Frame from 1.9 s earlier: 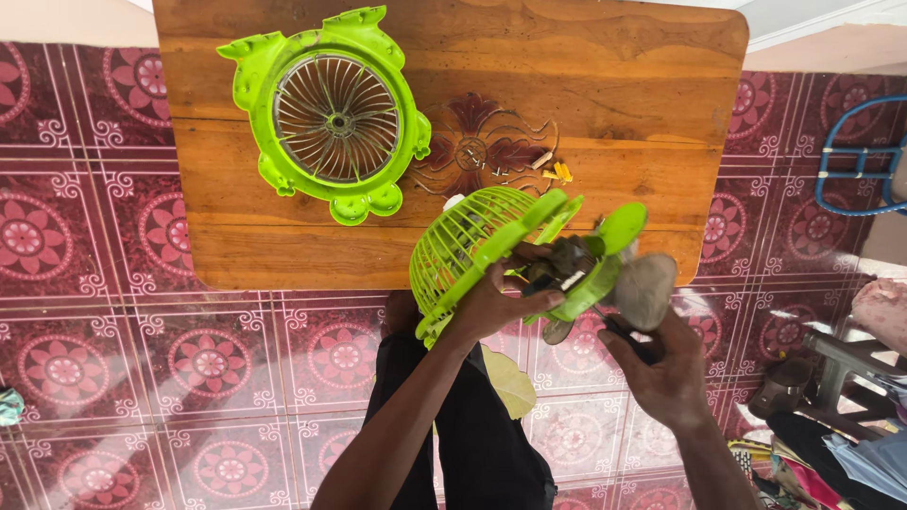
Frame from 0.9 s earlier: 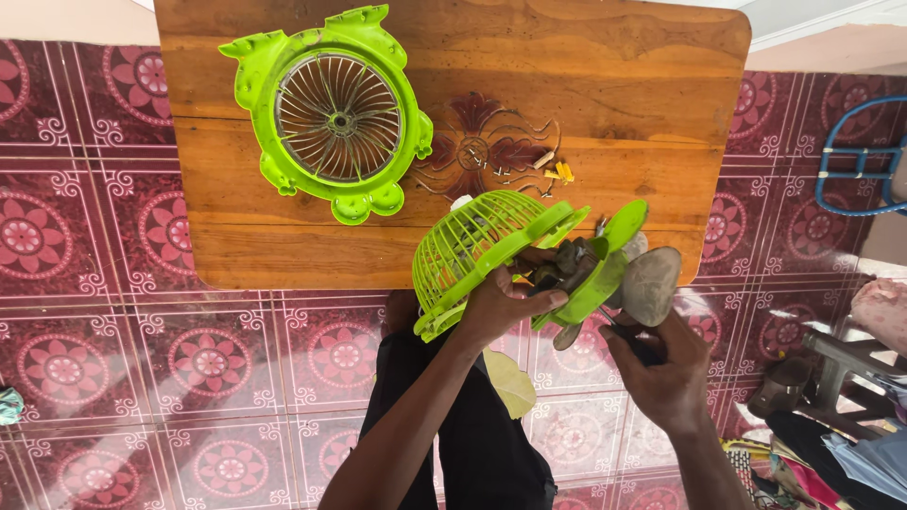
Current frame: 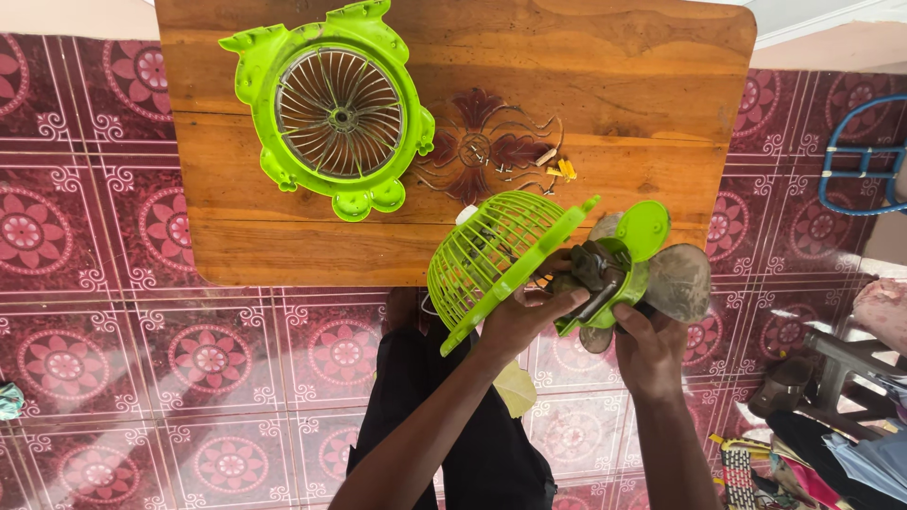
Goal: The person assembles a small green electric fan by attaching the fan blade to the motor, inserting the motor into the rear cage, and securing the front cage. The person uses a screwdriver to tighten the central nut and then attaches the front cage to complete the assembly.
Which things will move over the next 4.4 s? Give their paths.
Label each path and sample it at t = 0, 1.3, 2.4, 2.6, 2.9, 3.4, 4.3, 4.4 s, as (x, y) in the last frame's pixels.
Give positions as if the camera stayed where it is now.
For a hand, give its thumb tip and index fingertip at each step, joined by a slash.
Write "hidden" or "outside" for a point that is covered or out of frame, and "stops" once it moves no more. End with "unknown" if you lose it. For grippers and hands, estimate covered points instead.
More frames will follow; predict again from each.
green fan body with rear cage, motor and grey blades: (561, 269) (556, 273) (550, 276) (547, 274) (537, 271) (513, 265) (481, 255) (482, 255)
black-handled screwdriver: (645, 310) (685, 281) (674, 283) (667, 279) (658, 281) (639, 300) (593, 327) (592, 323)
left hand: (582, 299)/(574, 258) (578, 305)/(570, 270) (563, 299)/(552, 261) (556, 297)/(547, 264) (556, 302)/(540, 262) (496, 258)/(517, 242) (413, 273)/(489, 247) (415, 273)/(487, 248)
right hand: (621, 309)/(638, 265) (618, 317)/(633, 264) (607, 316)/(617, 280) (604, 313)/(619, 273) (586, 308)/(618, 263) (573, 308)/(611, 272) (564, 338)/(568, 297) (553, 325)/(556, 303)

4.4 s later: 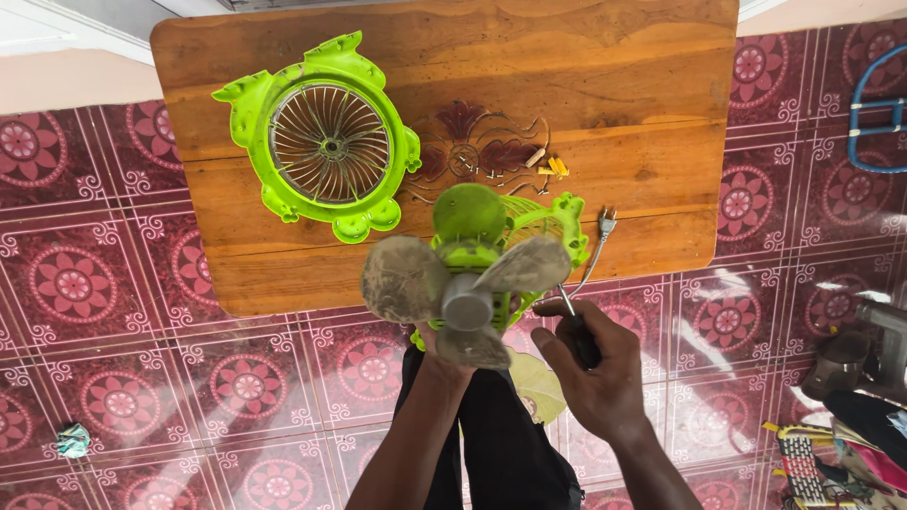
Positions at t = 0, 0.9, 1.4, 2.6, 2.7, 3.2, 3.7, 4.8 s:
green fan body with rear cage, motor and grey blades: (475, 269) (473, 263) (472, 265) (489, 267) (490, 265) (476, 243) (482, 262) (522, 297)
black-handled screwdriver: (578, 327) (549, 323) (575, 320) (598, 278) (599, 276) (604, 285) (604, 266) (666, 317)
left hand: (411, 294)/(479, 261) (426, 281)/(476, 256) (417, 285)/(469, 257) (496, 267)/(487, 245) (491, 266)/(484, 246) (450, 244)/(473, 225) (498, 268)/(501, 250) (534, 367)/(530, 261)
right hand: (540, 333)/(541, 311) (555, 351)/(547, 307) (572, 339)/(574, 301) (514, 292)/(564, 277) (513, 289)/(568, 276) (529, 307)/(564, 266) (528, 296)/(578, 260) (536, 365)/(578, 285)

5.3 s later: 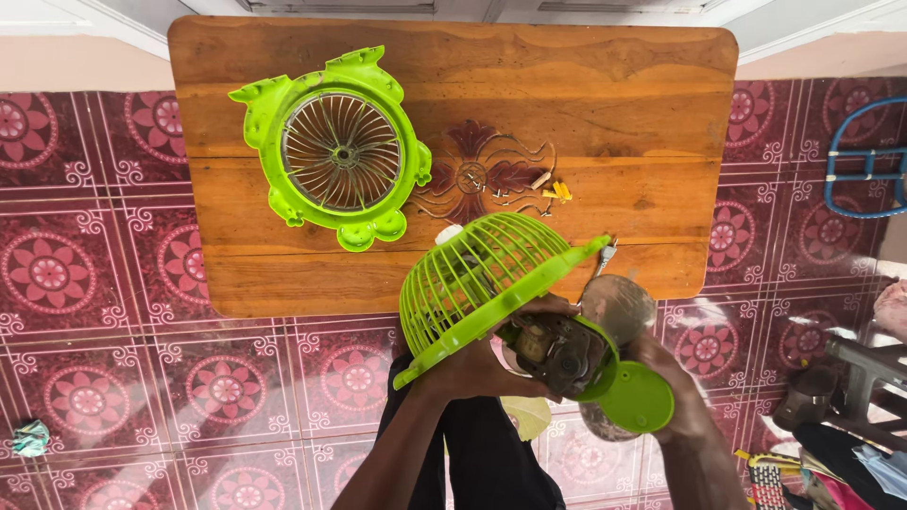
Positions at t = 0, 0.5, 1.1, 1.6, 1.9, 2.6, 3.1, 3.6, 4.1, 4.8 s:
green fan body with rear cage, motor and grey blades: (536, 323) (532, 309) (517, 282) (485, 241) (459, 226) (438, 245) (477, 282) (487, 290) stops
black-handled screwdriver: (669, 319) (663, 303) (641, 266) (594, 203) (562, 168) (525, 177) (595, 254) (600, 256) (591, 246) (608, 257)
left hand: (553, 399)/(563, 308) (563, 410)/(542, 282) (555, 346)/(530, 243) (525, 291)/(478, 203) (499, 262)/(459, 186) (482, 296)/(446, 212) (504, 352)/(496, 261) (527, 368)/(511, 294) (543, 344)/(518, 275) (534, 348)/(512, 287)
right hand: (639, 352)/(588, 314) (615, 377)/(613, 319) (590, 335)/(599, 281) (534, 257)/(548, 206) (506, 234)/(513, 188) (486, 261)/(504, 192) (538, 321)/(538, 283) (561, 332)/(546, 280) (568, 316)/(550, 259) (575, 318)/(565, 263)

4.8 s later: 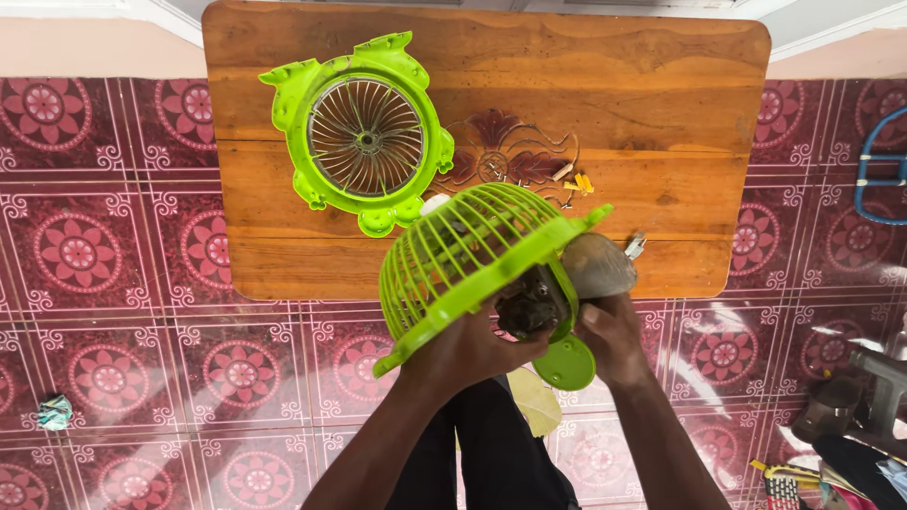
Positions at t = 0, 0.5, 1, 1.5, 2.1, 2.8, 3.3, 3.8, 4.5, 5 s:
green fan body with rear cage, motor and grey blades: (505, 283) (495, 275) (498, 275) (496, 275) (499, 270) (495, 270) (483, 266) (478, 250) stops
black-handled screwdriver: (626, 254) (648, 316) (646, 325) (640, 326) (643, 332) (632, 356) (618, 368) (628, 333) (598, 233) (613, 241)
left hand: (549, 340)/(529, 279) (536, 335)/(507, 271) (533, 332)/(501, 263) (539, 335)/(508, 263) (545, 332)/(517, 254) (551, 307)/(523, 264) (533, 290)/(490, 236) (521, 260)/(495, 228) (535, 266)/(499, 239) (496, 255)/(491, 236)
right hand: (591, 313)/(582, 259) (561, 325)/(604, 316) (561, 325)/(611, 329) (565, 325)/(600, 319) (569, 322)/(587, 314) (550, 322)/(606, 330) (559, 320)/(596, 349) (557, 287)/(602, 323) (584, 251)/(568, 240) (558, 266)/(590, 258)

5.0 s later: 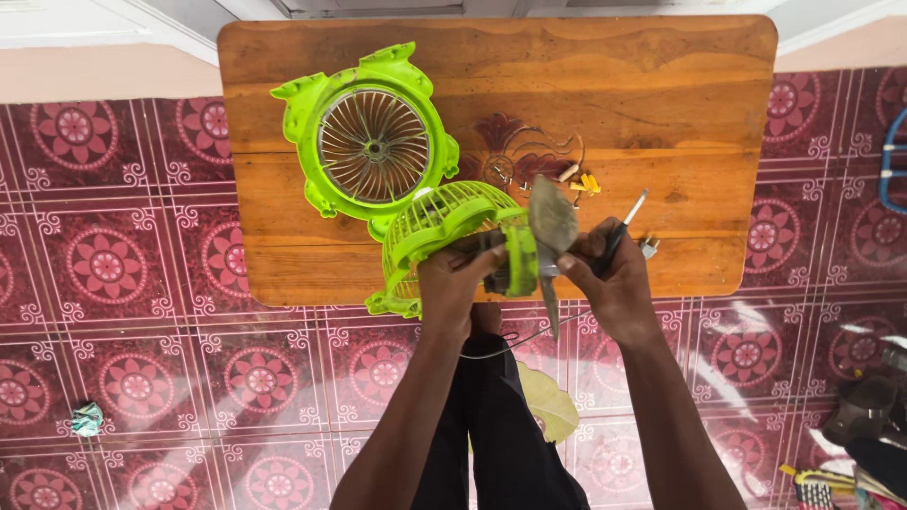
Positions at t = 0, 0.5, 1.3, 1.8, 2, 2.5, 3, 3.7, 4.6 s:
green fan body with rear cage, motor and grey blades: (485, 249) (481, 253) (466, 270) (468, 271) (472, 268) (485, 267) (485, 261) (508, 276) (532, 277)
black-handled screwdriver: (618, 235) (619, 249) (588, 297) (583, 327) (601, 283) (602, 265) hidden hidden hidden
left hand: (500, 252)/(496, 233) (492, 257)/(493, 242) (467, 264)/(478, 243) (486, 266)/(489, 253) (495, 276)/(490, 254) (515, 300)/(501, 244) (514, 293)/(498, 245) (561, 323)/(521, 251) (563, 331)/(528, 260)
right hand: (564, 261)/(595, 252) (562, 270)/(594, 259) (532, 314)/(577, 293) (541, 322)/(573, 327) (546, 306)/(586, 288) (563, 289)/(558, 274) (549, 316)/(592, 283) (582, 306)/(581, 273) (634, 327)/(620, 301)

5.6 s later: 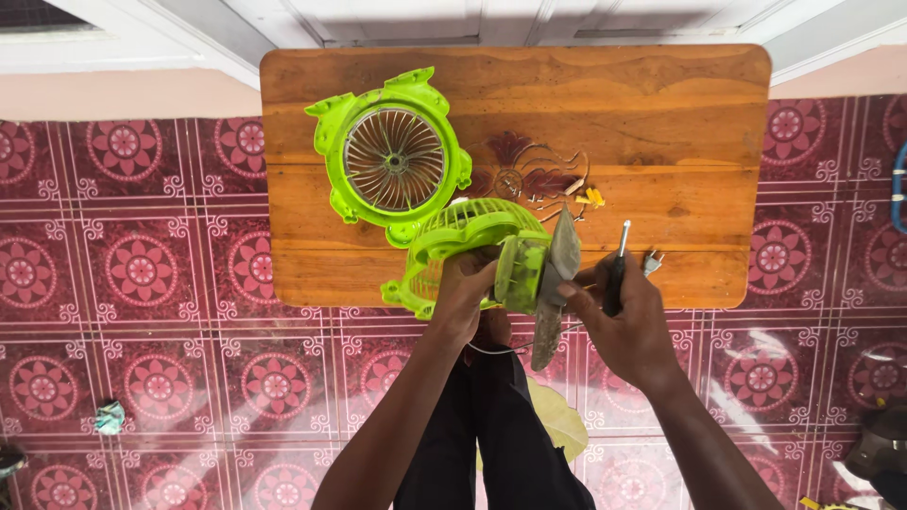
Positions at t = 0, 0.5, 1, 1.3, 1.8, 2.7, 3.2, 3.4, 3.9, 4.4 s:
green fan body with rear cage, motor and grey blades: (493, 264) (505, 253) (513, 241) (520, 238) (524, 235) (537, 241) (534, 241) (529, 239) (508, 238) (509, 249)
black-handled screwdriver: (618, 269) (633, 256) (638, 275) (657, 239) (669, 260) (643, 282) (665, 266) (666, 270) (611, 266) (604, 219)
left hand: (508, 257)/(515, 250) (514, 241)/(524, 239) (543, 236)/(542, 225) (555, 237)/(549, 228) (558, 233)/(553, 228) (567, 249)/(555, 232) (556, 245)/(546, 234) (552, 244)/(546, 230) (502, 217)/(529, 223) (512, 225)/(532, 237)
right hand: (569, 296)/(589, 283) (581, 275)/(604, 262) (580, 284)/(619, 269) (623, 248)/(624, 247) (596, 287)/(644, 266) (627, 257)/(596, 258) (589, 294)/(637, 273) (590, 296)/(638, 270) (538, 308)/(602, 261) (539, 279)/(582, 225)

